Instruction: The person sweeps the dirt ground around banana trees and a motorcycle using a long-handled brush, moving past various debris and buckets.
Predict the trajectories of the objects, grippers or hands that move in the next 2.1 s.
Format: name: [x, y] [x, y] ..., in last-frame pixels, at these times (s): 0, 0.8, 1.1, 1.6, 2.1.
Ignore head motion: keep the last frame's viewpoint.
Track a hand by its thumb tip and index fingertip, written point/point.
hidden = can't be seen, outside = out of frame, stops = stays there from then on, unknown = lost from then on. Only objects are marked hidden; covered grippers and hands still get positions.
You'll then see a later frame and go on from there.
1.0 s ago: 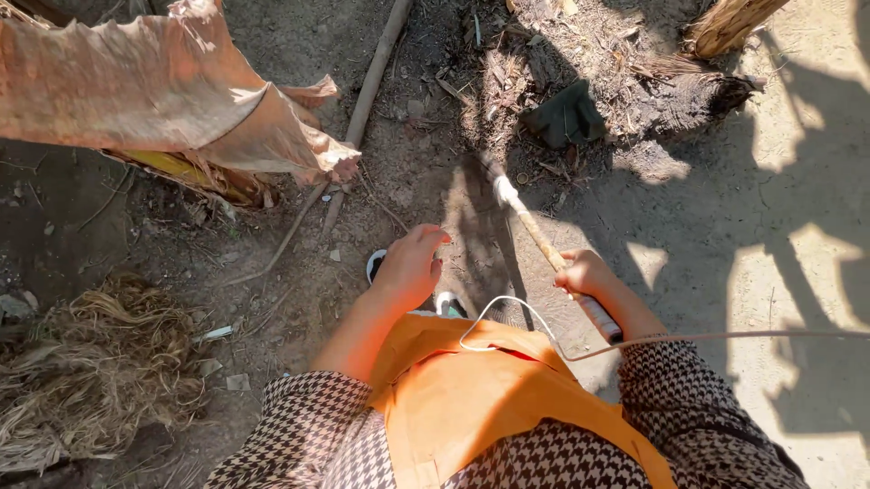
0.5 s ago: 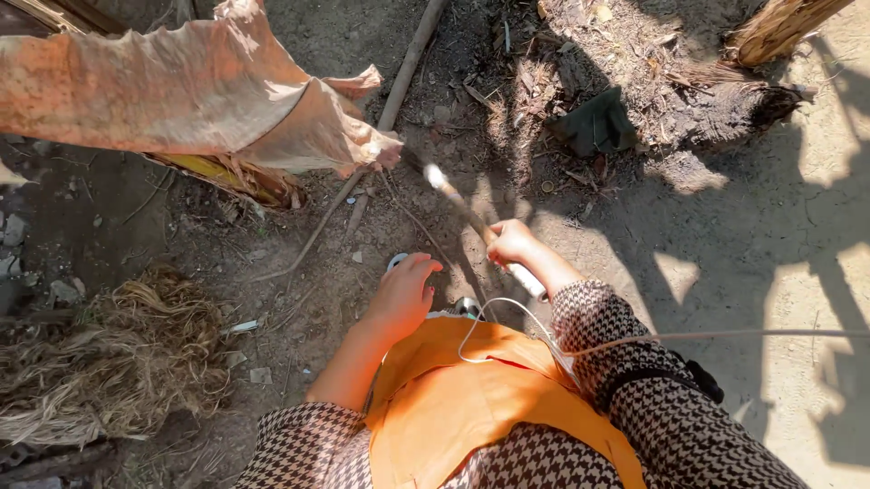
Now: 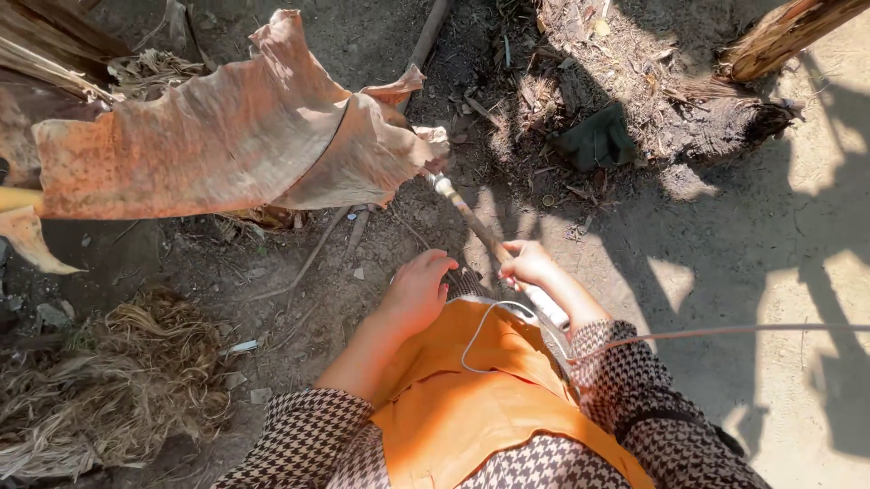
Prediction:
long-handled wooden brush: [487, 238] [587, 282] [602, 329] [626, 334] [652, 321]
left hand: [442, 288]/[451, 266] [485, 297]/[500, 275] [525, 310]/[543, 291] [536, 324]/[556, 306] [526, 326]/[547, 306]
right hand: [502, 272]/[501, 243] [595, 316]/[600, 286] [614, 361]/[611, 337] [637, 378]/[639, 343] [649, 371]/[659, 335]

